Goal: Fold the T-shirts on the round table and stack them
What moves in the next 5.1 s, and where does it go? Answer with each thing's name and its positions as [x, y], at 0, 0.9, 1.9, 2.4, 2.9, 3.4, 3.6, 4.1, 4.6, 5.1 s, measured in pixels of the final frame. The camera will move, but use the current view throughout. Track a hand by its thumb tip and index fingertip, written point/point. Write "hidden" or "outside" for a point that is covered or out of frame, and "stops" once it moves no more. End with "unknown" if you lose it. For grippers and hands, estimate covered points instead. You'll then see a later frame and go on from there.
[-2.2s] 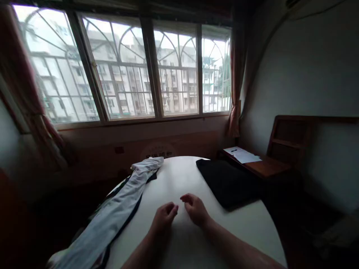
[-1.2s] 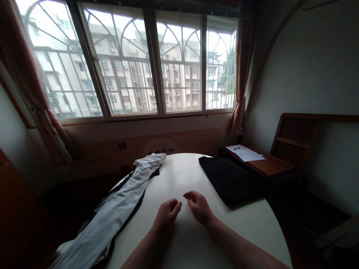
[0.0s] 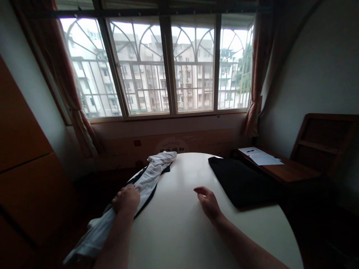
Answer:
white T-shirt: [129, 200] [177, 201] [187, 221] [186, 229] [185, 227] [172, 233] [175, 235] [174, 238] [178, 236] [178, 231]
left hand: [137, 190]/[134, 189] [211, 249]/[221, 216] [135, 184]/[134, 180] [178, 194]/[177, 193] [179, 202]/[176, 192] [172, 192]/[174, 192] [177, 188]/[178, 194] [189, 197]/[188, 196] [188, 202]/[191, 199] [182, 202]/[188, 196]
right hand: [198, 195]/[193, 191] [197, 189]/[200, 178] [241, 177]/[239, 171] [215, 191]/[215, 177] [220, 179]/[216, 172] outside/[190, 262] [210, 193]/[206, 184] [197, 212]/[191, 212] [207, 194]/[201, 193] [204, 195]/[198, 188]

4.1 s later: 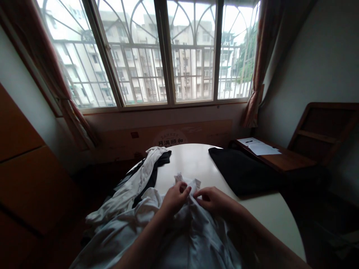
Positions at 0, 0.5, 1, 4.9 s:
white T-shirt: [177, 230] [179, 229] [179, 224] [243, 209]
left hand: [190, 188]/[188, 187] [189, 193]/[191, 189] [183, 193]/[188, 186] [101, 10]/[108, 42]
right hand: [198, 203]/[192, 202] [208, 184]/[202, 184] [205, 185]/[198, 179] outside

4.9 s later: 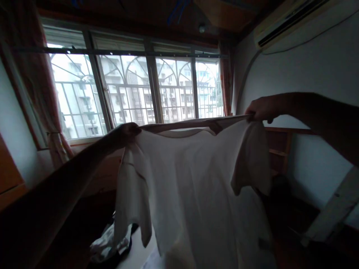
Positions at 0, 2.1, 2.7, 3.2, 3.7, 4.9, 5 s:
white T-shirt: [199, 198] [188, 192] [191, 209] [190, 208] [189, 207] [193, 224] [192, 226]
left hand: [144, 126]/[142, 131] [135, 123]/[128, 122] [175, 181]/[173, 178] [177, 181]/[174, 177] [177, 180]/[174, 177] [149, 222]/[149, 222] [127, 251]/[128, 248]
right hand: [249, 121]/[250, 124] [226, 111]/[237, 109] [200, 172]/[199, 171] [198, 175]/[199, 171] [197, 175]/[197, 169] [260, 260]/[252, 260] [263, 267]/[257, 266]

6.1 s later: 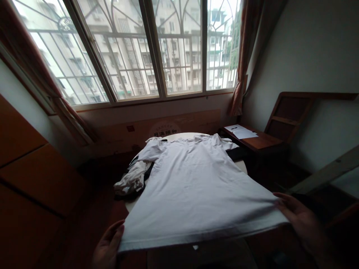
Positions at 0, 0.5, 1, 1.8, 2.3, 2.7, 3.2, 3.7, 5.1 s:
white T-shirt: [194, 183] [193, 180] [190, 179] [189, 171] stops
left hand: [126, 224]/[125, 223] [133, 236]/[126, 231] [132, 211]/[130, 204] [140, 148]/[138, 152] [144, 146]/[142, 146] [144, 143]/[142, 145] [135, 139]/[135, 140] [141, 144]/[139, 148] [157, 148]/[153, 143]
right hand: [275, 203]/[272, 196] [263, 221]/[257, 208] unknown

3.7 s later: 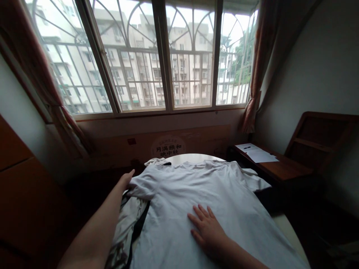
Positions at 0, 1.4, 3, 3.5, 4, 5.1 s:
left hand: [139, 170]/[137, 175] [159, 178]/[154, 170] [179, 181]/[175, 173] [178, 181]/[177, 177] stops
right hand: [191, 233]/[187, 216] [191, 234]/[187, 216] [253, 164]/[253, 165] [255, 154]/[257, 153] unknown

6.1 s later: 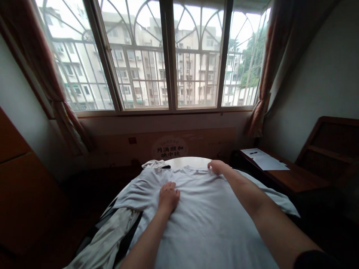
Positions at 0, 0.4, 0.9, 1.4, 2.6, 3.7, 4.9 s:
left hand: [177, 190]/[177, 187] [177, 190]/[177, 188] [177, 190]/[174, 183] [177, 189]/[174, 181] [275, 217]/[278, 212] [293, 217]/[288, 212] [237, 171]/[238, 173]
right hand: [208, 167]/[209, 166] [210, 166]/[210, 165] [181, 180]/[180, 172] [186, 171]/[184, 164] [276, 184]/[272, 190] [274, 184]/[270, 178] [247, 170]/[242, 158]

